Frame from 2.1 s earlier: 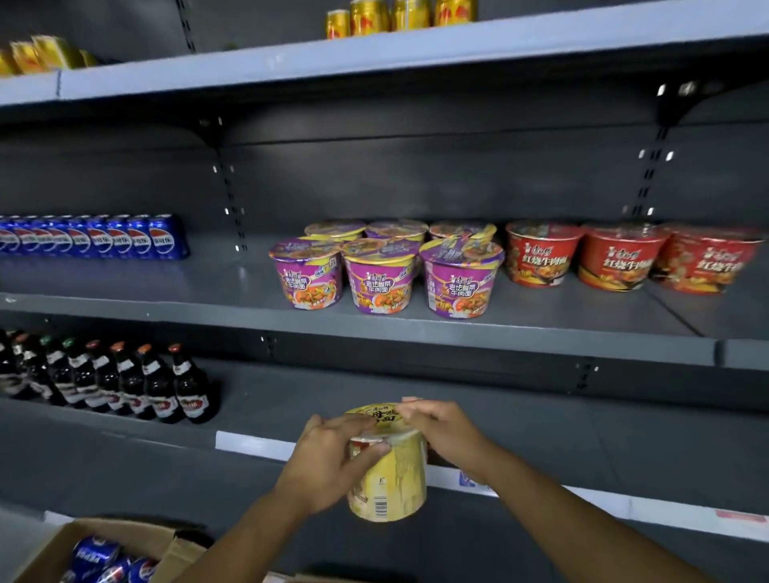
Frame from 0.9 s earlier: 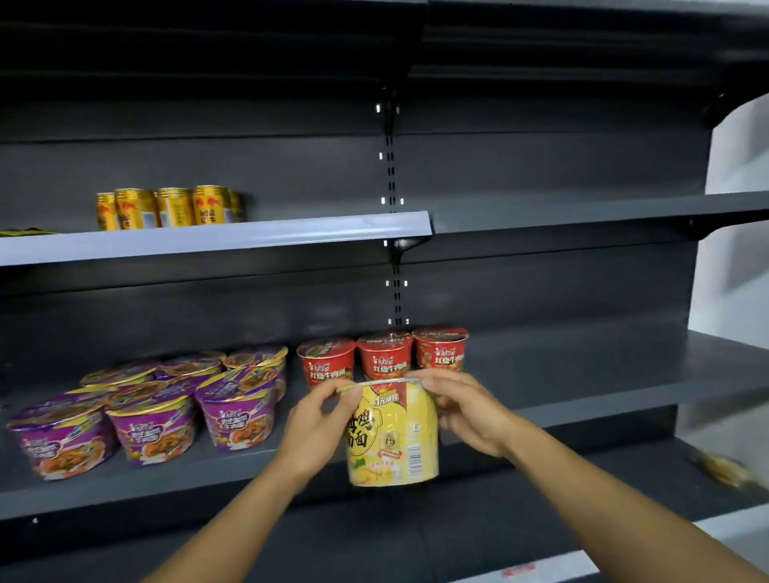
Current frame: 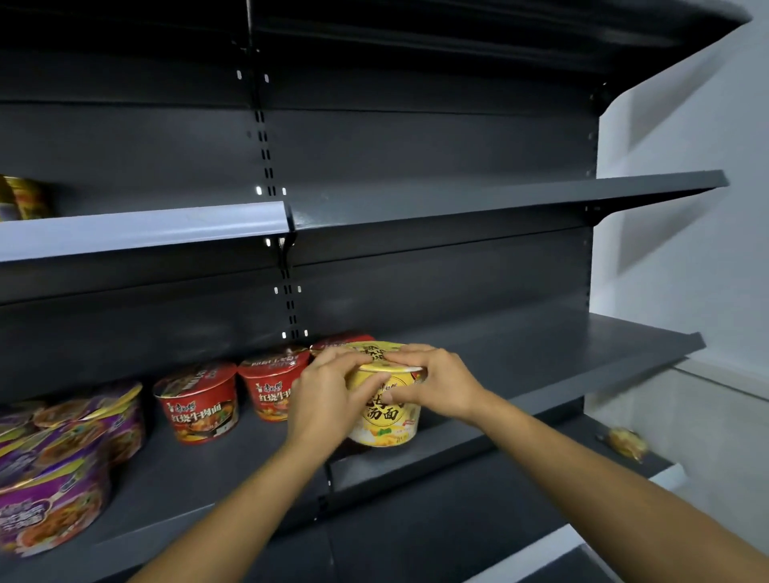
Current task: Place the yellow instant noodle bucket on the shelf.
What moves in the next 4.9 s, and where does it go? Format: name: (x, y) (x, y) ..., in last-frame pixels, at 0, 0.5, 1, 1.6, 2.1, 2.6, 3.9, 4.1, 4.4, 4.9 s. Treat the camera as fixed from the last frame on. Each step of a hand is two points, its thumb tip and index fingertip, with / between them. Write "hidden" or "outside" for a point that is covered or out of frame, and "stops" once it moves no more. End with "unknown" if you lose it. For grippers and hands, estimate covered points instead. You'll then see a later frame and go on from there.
yellow instant noodle bucket: (383, 397) (409, 386) (423, 369) (413, 357) (408, 353) (406, 351) (409, 350) (411, 349) stops
left hand: (386, 374)/(371, 356) (390, 375)/(391, 355) (412, 361)/(407, 345) (396, 356)/(382, 343) (396, 347)/(382, 335) (393, 345)/(381, 329) (394, 351)/(386, 324) (402, 346)/(389, 324) (409, 345)/(391, 329) (416, 344)/(407, 329)
right hand: (380, 399)/(382, 351) (414, 387)/(402, 356) (432, 370)/(416, 344) (427, 361)/(411, 336) (418, 357)/(406, 334) (415, 353)/(402, 329) (419, 351)/(406, 327) (421, 351)/(408, 326) (424, 350)/(411, 325) (428, 347)/(413, 326)

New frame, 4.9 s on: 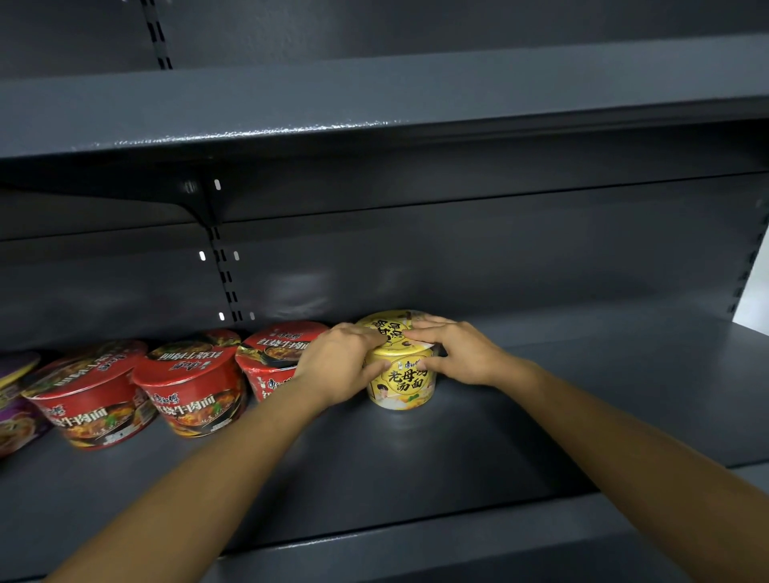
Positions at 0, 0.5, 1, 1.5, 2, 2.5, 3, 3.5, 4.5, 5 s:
left hand: (391, 360)/(387, 331) (388, 360)/(380, 329) (304, 389)/(304, 350) (295, 423)/(295, 395) (209, 453)/(220, 411) outside outside outside outside outside
right hand: (415, 363)/(402, 325) (416, 363)/(398, 322) (389, 359)/(375, 335) (395, 359)/(382, 337) (235, 417)/(226, 378) outside outside outside outside outside

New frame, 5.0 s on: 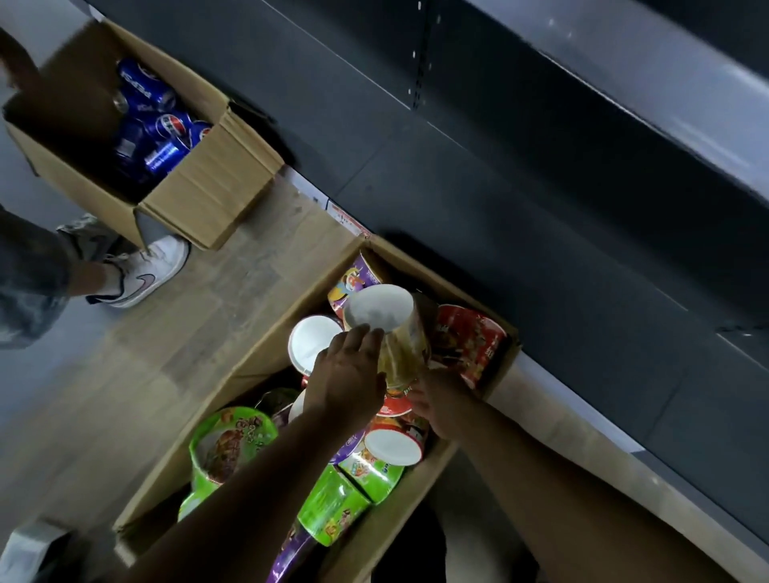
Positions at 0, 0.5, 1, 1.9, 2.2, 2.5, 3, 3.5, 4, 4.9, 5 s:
yellow instant noodle bucket: (389, 333) (380, 329) (422, 371) outside hidden hidden hidden hidden hidden hidden hidden
left hand: (388, 366)/(381, 314) (359, 370)/(346, 343) (425, 356)/(444, 309) outside unknown
right hand: (391, 389)/(396, 353) (412, 363)/(407, 365) (431, 355)/(433, 327) outside unknown

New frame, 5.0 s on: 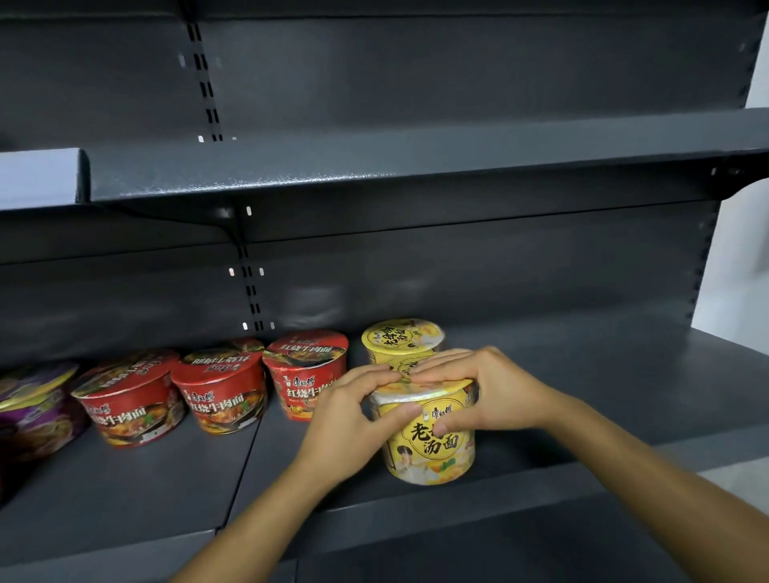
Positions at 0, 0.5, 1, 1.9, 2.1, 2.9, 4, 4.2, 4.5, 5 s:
left hand: (417, 413)/(406, 372) (432, 422)/(411, 386) (429, 416)/(413, 381) (434, 420)/(413, 379) (433, 419)/(412, 379) (428, 418)/(412, 377) (385, 409)/(375, 370) (338, 425)/(329, 386) (182, 521)/(192, 463) outside
right hand: (430, 435)/(405, 376) (440, 440)/(413, 384) (444, 433)/(419, 374) (444, 428)/(419, 371) (442, 427)/(419, 369) (445, 422)/(420, 371) (408, 370)/(394, 358) (352, 398)/(336, 378) (202, 485)/(190, 454) outside

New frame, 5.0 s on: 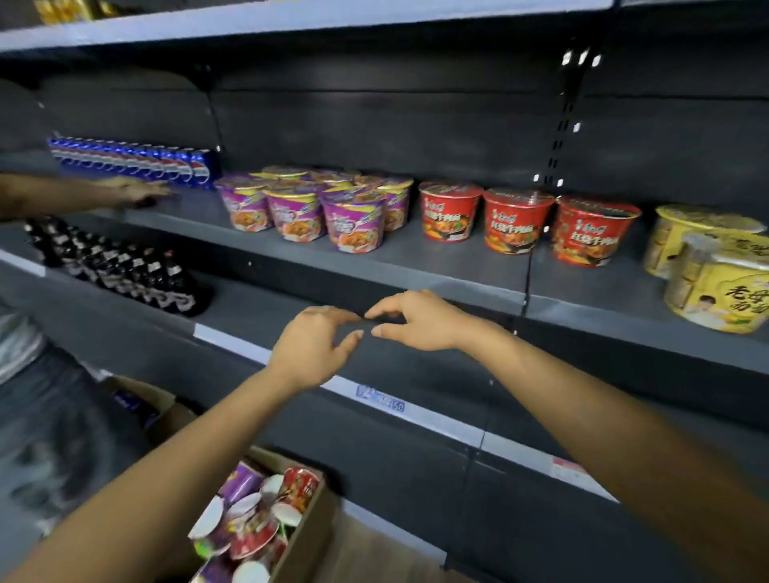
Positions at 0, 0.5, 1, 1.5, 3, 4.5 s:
red instant noodle bucket: (298, 487) (298, 487) (298, 487) (298, 487) (293, 499) (285, 407)
left hand: (361, 330)/(357, 314) (277, 380)/(278, 371) (282, 391)/(286, 387) (247, 429)/(246, 427) (285, 483)/(294, 465) (284, 375)/(292, 375)
right hand: (371, 329)/(363, 313) (291, 374)/(287, 368) (300, 391)/(300, 389) (270, 442)/(271, 447) (293, 478)/(296, 477) (289, 378)/(289, 374)

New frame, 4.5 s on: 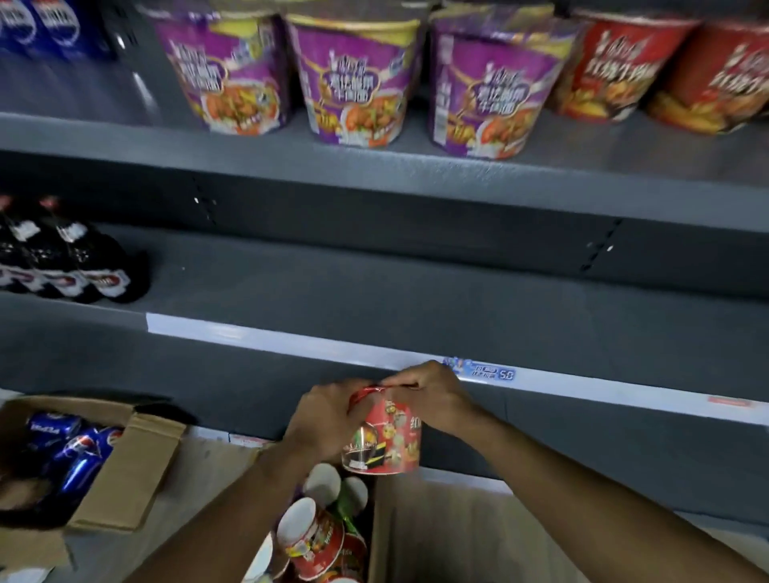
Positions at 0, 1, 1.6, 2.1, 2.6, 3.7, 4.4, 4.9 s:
red instant noodle bucket: (383, 433) (578, 247) outside outside (711, 104) (663, 95) stops
left hand: (374, 391)/(377, 382) (603, 131)/(565, 136) outside outside (756, 41)/(724, 8) (648, 83)/(633, 13) (669, 66)/(641, 10) (664, 62)/(629, 15)
right hand: (386, 393)/(378, 386) (659, 134)/(642, 125) outside outside (742, 79)/(723, 15) (695, 95)/(683, 28) (715, 84)/(683, 40) (699, 80)/(676, 34)

